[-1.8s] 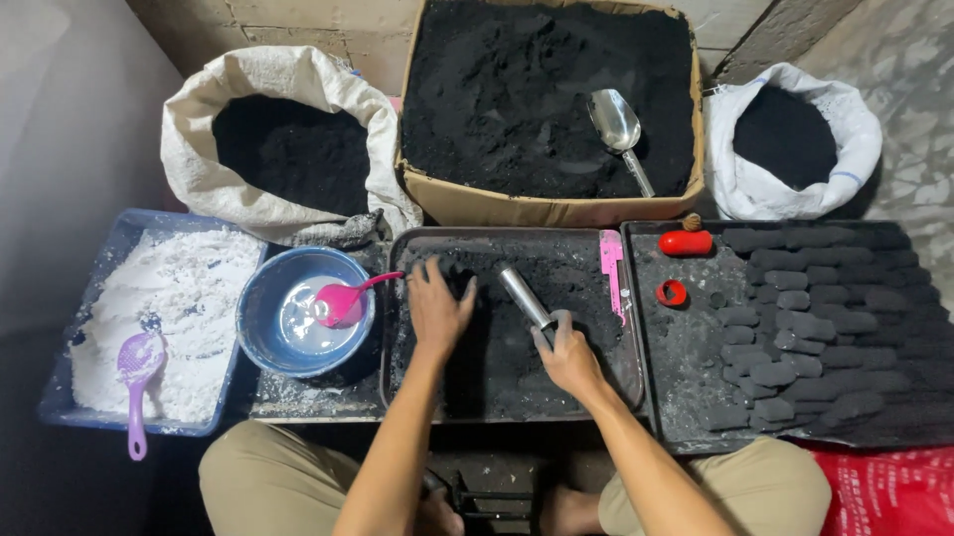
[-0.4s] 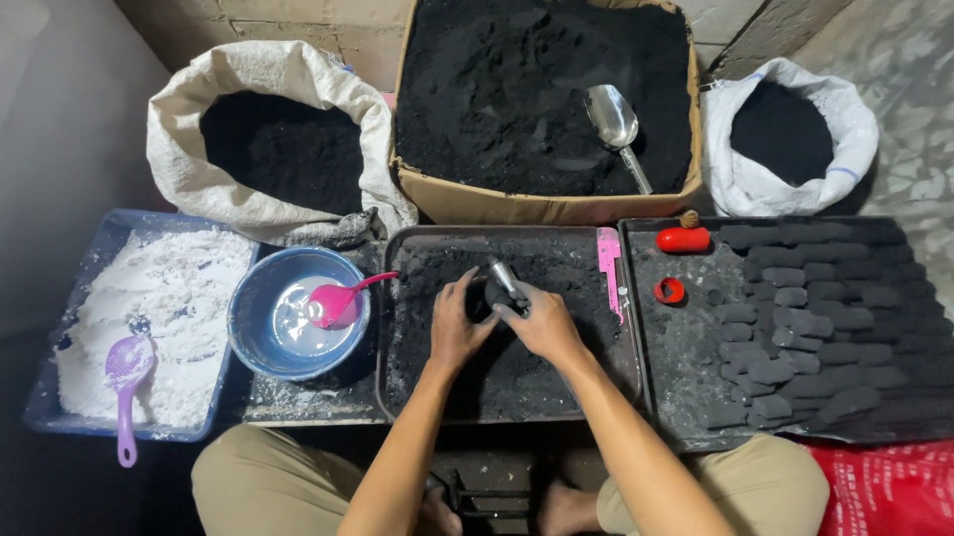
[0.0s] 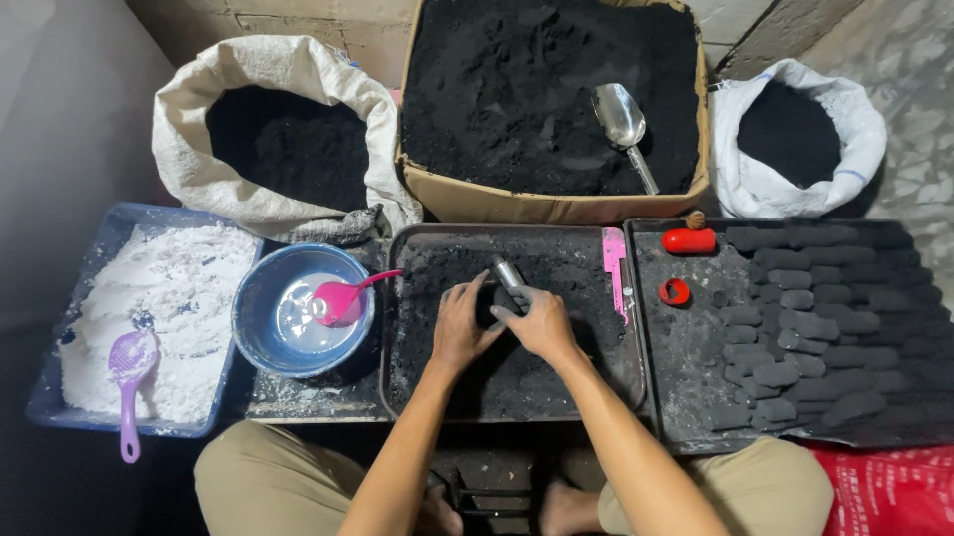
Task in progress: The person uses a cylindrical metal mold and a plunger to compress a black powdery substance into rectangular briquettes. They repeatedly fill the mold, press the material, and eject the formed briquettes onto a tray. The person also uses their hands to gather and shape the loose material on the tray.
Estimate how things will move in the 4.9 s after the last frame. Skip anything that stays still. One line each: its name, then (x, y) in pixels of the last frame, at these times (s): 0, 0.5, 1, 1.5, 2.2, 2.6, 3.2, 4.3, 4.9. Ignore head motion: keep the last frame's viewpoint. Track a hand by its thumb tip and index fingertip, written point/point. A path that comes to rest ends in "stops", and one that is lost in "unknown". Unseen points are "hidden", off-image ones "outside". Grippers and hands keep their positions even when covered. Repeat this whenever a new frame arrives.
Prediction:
black charcoal briquette: (499, 299) (508, 304) (510, 304) (514, 302) (525, 295) (622, 289) (749, 300) (750, 323) (754, 320)
left hand: (501, 320)/(485, 272) (514, 327)/(494, 280) (513, 321)/(502, 294) (513, 331)/(503, 293) (516, 340)/(493, 282) (511, 325)/(494, 289) stops
right hand: (496, 308)/(514, 291) (505, 305)/(513, 294) (497, 317)/(509, 298) (502, 311)/(519, 289) (517, 304)/(532, 288) (612, 295)/(626, 282) (751, 316)/(758, 285) (764, 339)/(753, 308) (731, 335)/(744, 307)

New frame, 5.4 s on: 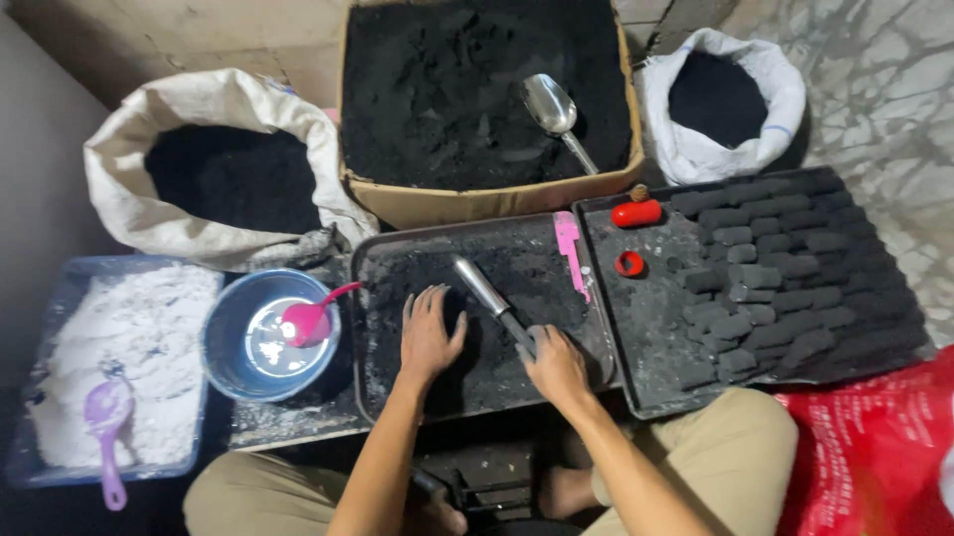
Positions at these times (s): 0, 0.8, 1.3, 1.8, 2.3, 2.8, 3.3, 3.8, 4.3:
steel cylindrical mold with dark plunger: (516, 331) (546, 313) (565, 304) stops
pile of damp black charcoal mixture: (456, 310) (441, 308) (445, 301) (431, 306) (428, 311) (426, 321) (431, 315) (432, 300) (422, 307)
left hand: (465, 316)/(449, 289) (464, 339)/(423, 287) (473, 330)/(465, 297) (425, 326)/(411, 288) (418, 323)/(417, 307) (422, 326)/(409, 298) (424, 328)/(409, 296) stops
right hand: (521, 352)/(531, 334) (544, 326)/(555, 324) (562, 322)/(580, 305) (428, 339)/(442, 278) (448, 354)/(438, 327) (433, 366)/(420, 318) (453, 353)/(472, 270) (436, 334)/(447, 269) (428, 350)/(428, 291)

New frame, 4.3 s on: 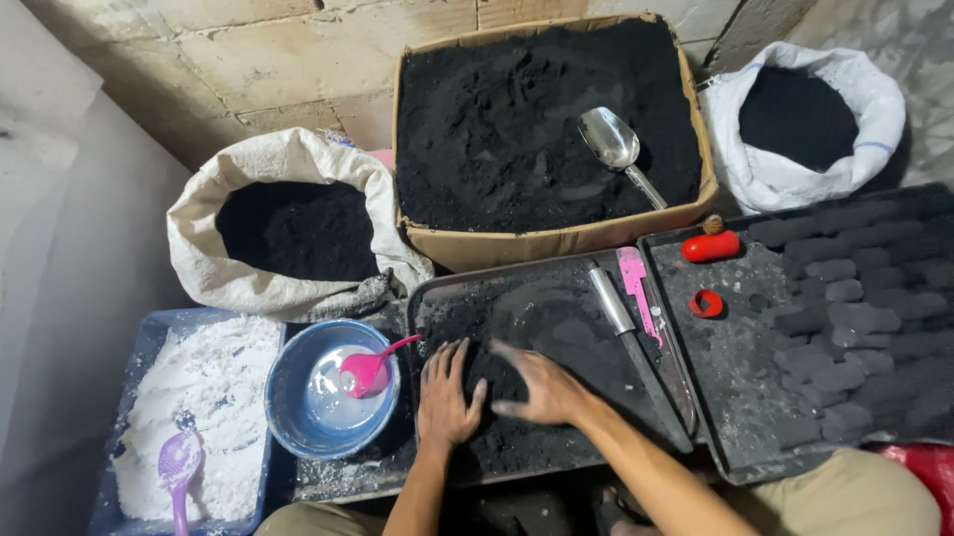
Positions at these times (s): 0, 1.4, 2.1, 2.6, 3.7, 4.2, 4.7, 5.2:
pile of damp black charcoal mixture: (483, 360) (506, 371) (491, 360) (495, 356) (514, 375) (500, 361) (488, 366) (477, 369)
left hand: (484, 379)/(466, 341) (492, 374)/(482, 333) (485, 341)/(486, 347) (472, 349)/(471, 331) (500, 354)/(488, 317) (499, 364)/(494, 351) (485, 398)/(455, 357) (477, 377)/(467, 355)
right hand: (493, 411)/(489, 342) (515, 430)/(536, 342) (504, 384)/(493, 352) (490, 377)/(494, 327) (531, 452)/(543, 352) (502, 406)/(509, 344) (497, 405)/(521, 335) (491, 394)/(482, 356)

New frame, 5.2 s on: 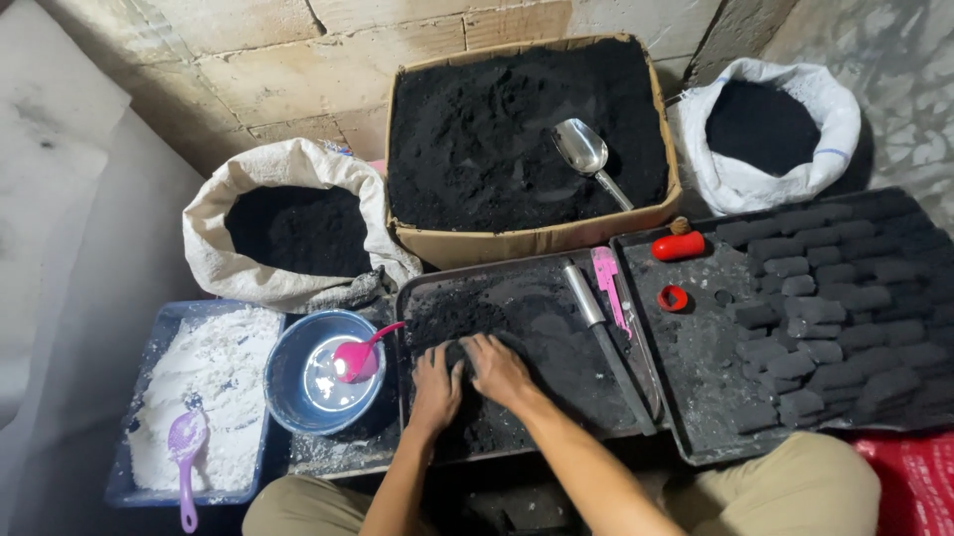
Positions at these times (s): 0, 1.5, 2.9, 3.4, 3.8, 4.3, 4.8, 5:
pile of damp black charcoal mixture: (461, 356) (477, 341) (475, 343) (462, 341) (473, 354) (485, 362) (491, 354) (491, 351)
left hand: (459, 362)/(451, 342) (466, 356)/(463, 328) (450, 349)/(452, 335) (471, 346)/(452, 315) (462, 344)/(466, 334) (514, 384)/(477, 330) (485, 369)/(477, 337) (485, 363)/(471, 342)
right hand: (473, 380)/(466, 345) (492, 357)/(487, 317) (492, 343)/(485, 324) (463, 369)/(460, 325) (476, 381)/(475, 331) (520, 400)/(522, 347) (529, 390)/(527, 354) (532, 387)/(529, 355)

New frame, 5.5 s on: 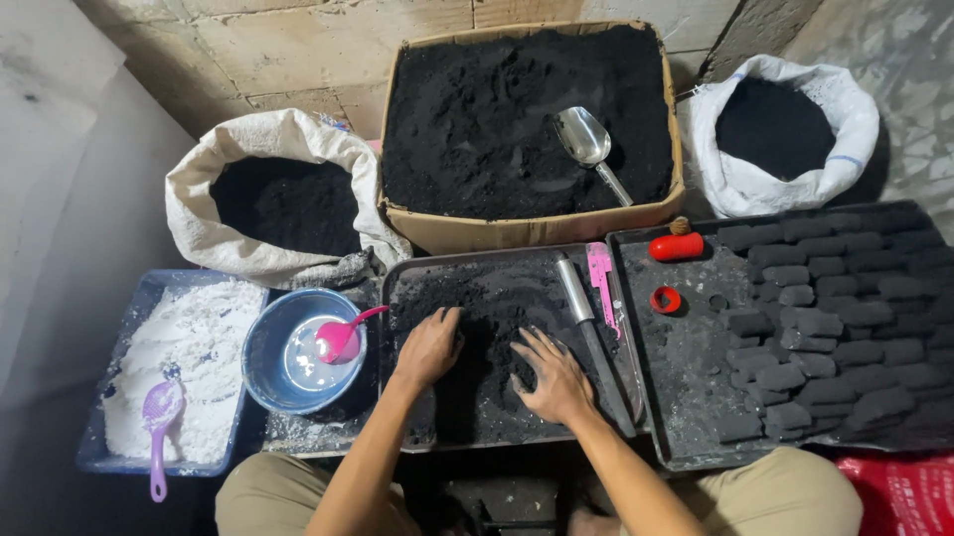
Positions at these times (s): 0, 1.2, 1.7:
left hand: (459, 342)/(457, 317) (507, 357)/(510, 330) (480, 375)/(431, 323)

